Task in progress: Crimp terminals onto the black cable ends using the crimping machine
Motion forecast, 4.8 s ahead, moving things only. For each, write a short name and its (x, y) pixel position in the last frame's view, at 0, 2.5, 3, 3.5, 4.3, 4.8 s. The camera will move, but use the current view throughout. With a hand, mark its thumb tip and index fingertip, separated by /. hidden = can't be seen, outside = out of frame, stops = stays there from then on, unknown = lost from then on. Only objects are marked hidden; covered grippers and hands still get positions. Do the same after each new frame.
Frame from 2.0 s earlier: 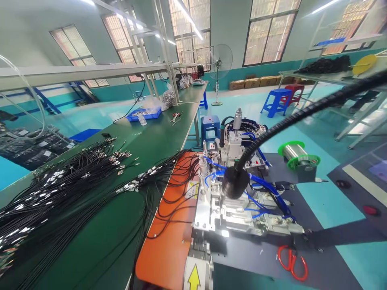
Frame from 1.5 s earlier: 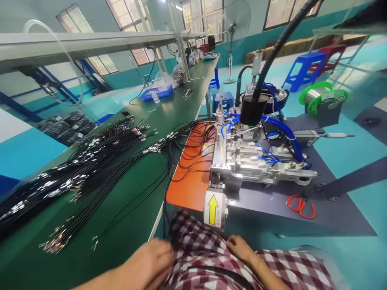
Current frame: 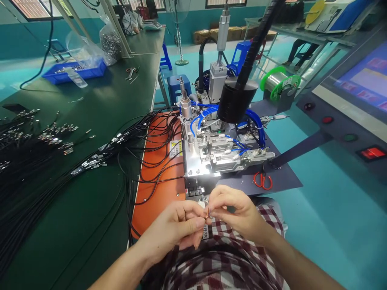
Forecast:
black cable with stripped wire ends: (133, 228) (117, 261) (119, 266) (120, 252) (113, 247) (117, 252)
left hand: (210, 220)/(208, 226) (206, 227)/(203, 224) (215, 227)/(203, 225) (205, 205)/(198, 214) (200, 204)/(198, 203) (199, 211)/(201, 206)

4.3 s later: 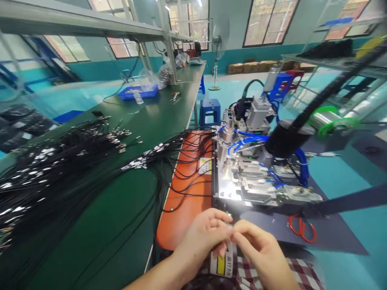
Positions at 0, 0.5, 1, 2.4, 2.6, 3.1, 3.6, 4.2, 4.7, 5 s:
black cable with stripped wire ends: (154, 240) (151, 247) (154, 241) (171, 224) (170, 226) (169, 227) (169, 225) (171, 226) stops
left hand: (237, 227)/(231, 225) (230, 234)/(231, 229) (226, 225)/(227, 226) (232, 223)/(227, 225) (233, 224)/(227, 226) (233, 224)/(227, 227) (239, 241)/(237, 243) (237, 234)/(232, 240) (238, 235)/(232, 243) (241, 245)/(230, 248)

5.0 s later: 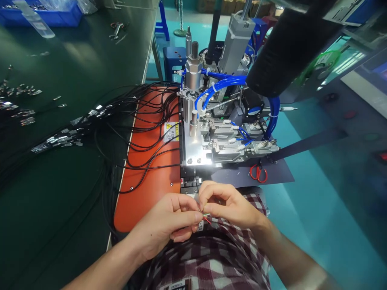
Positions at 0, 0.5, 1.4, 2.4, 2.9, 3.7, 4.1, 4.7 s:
black cable with stripped wire ends: (111, 227) (114, 224) (117, 218) (117, 218) (116, 220) (117, 225) (119, 225) (126, 218)
left hand: (209, 217)/(197, 222) (200, 195)/(196, 202) (204, 193)/(198, 197) (204, 195)/(200, 199) (202, 193)/(197, 201) (204, 196)/(199, 203) (203, 196)/(199, 203) (199, 194)/(201, 197)
right hand: (201, 208)/(203, 213) (200, 202)/(203, 208) (202, 193)/(203, 197) (203, 194)/(206, 201) (205, 193)/(205, 198) (205, 192)/(204, 197) (204, 195)/(205, 202) (212, 188)/(215, 195)

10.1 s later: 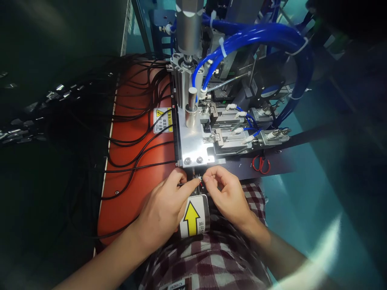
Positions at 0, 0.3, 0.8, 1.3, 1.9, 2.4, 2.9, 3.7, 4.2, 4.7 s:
black cable with stripped wire ends: (106, 235) (107, 235) (106, 237) (105, 237) (106, 240) (104, 242) (105, 241) (101, 245) (90, 256) (94, 237)
left hand: (188, 189)/(199, 181) (187, 189)/(199, 181) (189, 187)/(197, 183) (188, 189)/(196, 184) (187, 188)/(196, 181) (187, 187)/(196, 181) (184, 195)/(196, 181) (182, 193)/(196, 180) (176, 204)/(186, 185) (152, 226)/(145, 199)

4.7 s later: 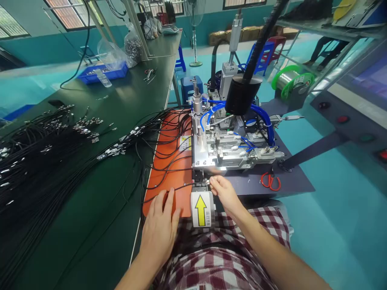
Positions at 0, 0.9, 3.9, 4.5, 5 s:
black cable with stripped wire ends: hidden hidden (152, 208) (156, 200) (142, 188)
left hand: (175, 207)/(173, 189) (167, 209)/(174, 192) (134, 145)/(133, 144) (156, 231)/(165, 229) (175, 207)/(185, 205)
right hand: (209, 177)/(212, 185) (230, 202)/(230, 206) (164, 261)/(168, 254) (172, 256)/(176, 242) (166, 272)/(156, 253)

